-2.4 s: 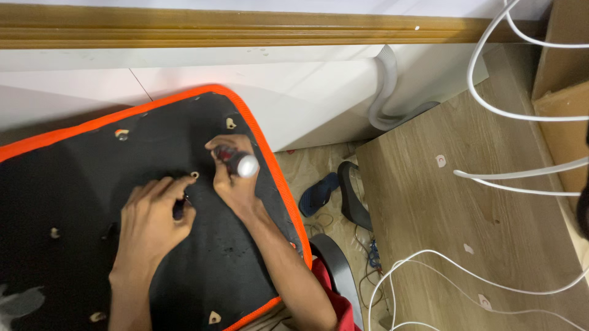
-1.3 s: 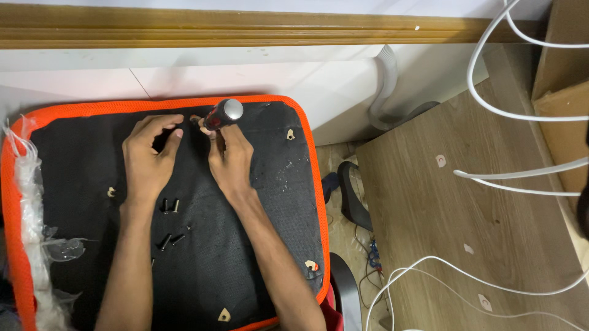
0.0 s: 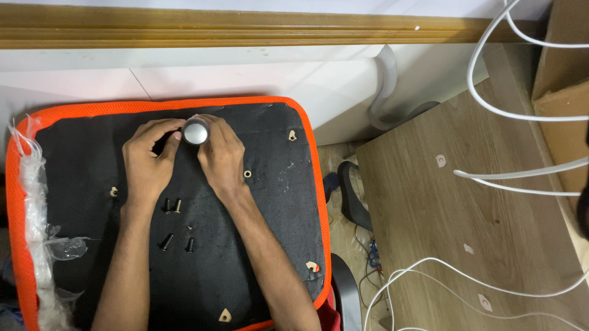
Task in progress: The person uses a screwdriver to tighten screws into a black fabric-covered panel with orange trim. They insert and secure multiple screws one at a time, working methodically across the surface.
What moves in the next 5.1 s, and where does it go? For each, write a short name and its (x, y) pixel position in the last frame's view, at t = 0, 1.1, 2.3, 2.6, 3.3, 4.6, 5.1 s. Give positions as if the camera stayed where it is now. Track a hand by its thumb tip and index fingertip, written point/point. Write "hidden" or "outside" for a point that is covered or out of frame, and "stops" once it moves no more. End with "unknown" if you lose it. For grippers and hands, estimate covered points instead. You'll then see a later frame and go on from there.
black and red screwdriver with silver cap: (196, 131) (168, 107) (176, 121) (189, 122) (184, 119) (189, 126) (188, 115)
left hand: (179, 134)/(181, 121) (181, 119)/(186, 121) (186, 123)/(187, 116) (184, 122)/(186, 115) (188, 121)/(189, 114) (189, 122)/(189, 115) (188, 120)/(189, 110)
right hand: (207, 130)/(200, 120) (169, 123)/(183, 98) (191, 123)/(188, 118) (189, 126)/(193, 118) (193, 122)/(194, 115) (191, 122)/(194, 115) (191, 121)/(188, 111)

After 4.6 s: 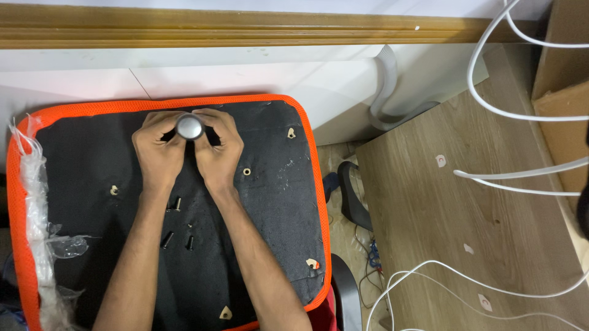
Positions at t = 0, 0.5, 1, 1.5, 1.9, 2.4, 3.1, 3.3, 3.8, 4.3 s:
black and red screwdriver with silver cap: (190, 126) (189, 115) (171, 119) (188, 123) (216, 161) (211, 149) (135, 110) (137, 108) (154, 108) (161, 116)
left hand: (189, 122)/(190, 115) (188, 120)/(190, 110) (188, 122)/(186, 114) (185, 125)/(189, 114) (177, 122)/(182, 116) (176, 124)/(190, 122) (183, 116)/(184, 109) (184, 117)/(185, 108) (170, 125)/(185, 118) (177, 122)/(180, 110)
right hand: (192, 122)/(194, 115) (191, 121)/(188, 111) (191, 122)/(190, 113) (189, 126)/(195, 114) (179, 125)/(189, 122) (178, 121)/(197, 110) (201, 118)/(200, 116) (195, 117)/(195, 114) (178, 124)/(181, 114) (181, 123)/(181, 114)

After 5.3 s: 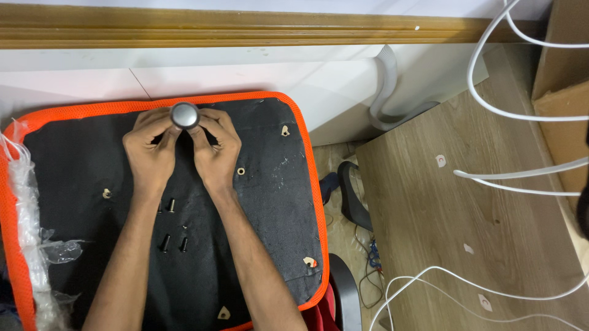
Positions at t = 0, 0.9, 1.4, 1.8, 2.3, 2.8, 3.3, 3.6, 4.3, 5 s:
black and red screwdriver with silver cap: (185, 116) (138, 108) (183, 98) (165, 105) (166, 109) (164, 115) (167, 108) (169, 118) (148, 115) (168, 121)
right hand: (189, 123)/(189, 116) (171, 125)/(178, 114) (186, 117)/(185, 109) (179, 119)/(184, 108) (184, 120)/(184, 112) (181, 123)/(187, 111) (183, 119)/(182, 112) (181, 122)/(181, 113) (172, 127)/(178, 112) (179, 123)/(179, 114)

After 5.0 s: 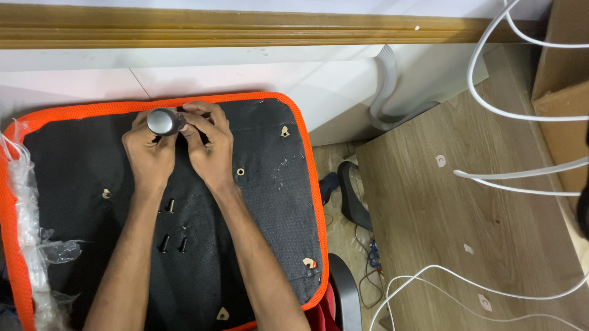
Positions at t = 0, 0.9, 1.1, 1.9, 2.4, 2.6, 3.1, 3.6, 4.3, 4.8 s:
black and red screwdriver with silver cap: (168, 121) (156, 126) (158, 124) (174, 125) (178, 124) (171, 125) (164, 115) (160, 127) (168, 130) (172, 127)
right hand: (179, 124)/(179, 114) (177, 125)/(173, 115) (173, 129)/(174, 117) (186, 122)/(182, 116) (185, 123)/(193, 112) (182, 124)/(186, 119) (178, 124)/(181, 115) (189, 127)/(179, 116) (195, 132)/(182, 118) (188, 124)/(186, 119)

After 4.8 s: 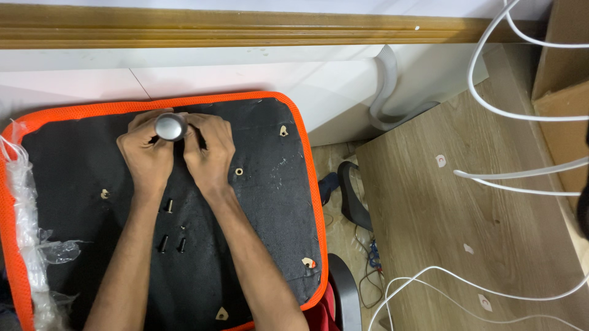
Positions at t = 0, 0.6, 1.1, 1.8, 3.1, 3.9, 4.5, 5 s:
black and red screwdriver with silver cap: (172, 127) (156, 126) (132, 121) (157, 121) (166, 114) (161, 136) (162, 117) (162, 119)
left hand: (173, 121)/(176, 114) (171, 122)/(170, 120) (164, 124)/(170, 126) (165, 120)/(170, 117) stops
right hand: (188, 125)/(185, 120) (184, 128)/(178, 117) (167, 128)/(175, 119) (175, 128)/(176, 115) (179, 121)/(182, 113) (180, 128)/(174, 116) (185, 122)/(178, 115) (181, 121)/(179, 116)

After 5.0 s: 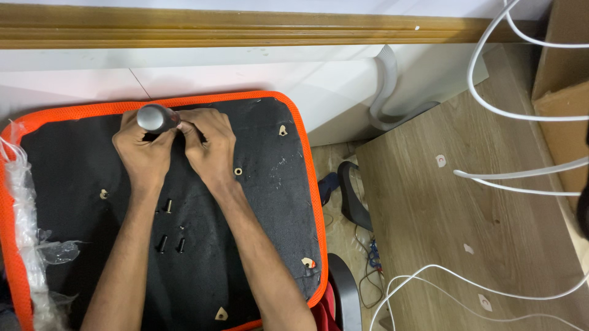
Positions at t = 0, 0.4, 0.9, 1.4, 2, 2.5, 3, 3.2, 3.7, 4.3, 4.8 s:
black and red screwdriver with silver cap: (160, 119) (152, 124) (177, 120) (192, 114) (215, 122) (212, 127) (193, 124) (188, 120) (198, 112) (206, 112) (186, 115)
black seat panel with orange trim: (164, 217) (164, 217) (171, 216) (179, 216) stops
left hand: (176, 121)/(171, 116) (171, 122)/(170, 116) (182, 121)/(184, 114) (195, 120)/(199, 110) (207, 122)/(209, 112) (207, 120)/(207, 112) (198, 118)/(202, 115) (197, 118)/(198, 115) (198, 119)/(202, 112) (206, 120)/(208, 113) (194, 118)/(196, 111)
right hand: (180, 121)/(178, 115) (179, 124)/(174, 114) (192, 119)/(190, 115) (205, 121)/(206, 111) (222, 124)/(215, 117) (220, 127)/(211, 116) (208, 125)/(206, 116) (208, 120)/(206, 113) (205, 121)/(209, 111) (209, 119)/(211, 112) (205, 120)/(206, 115)

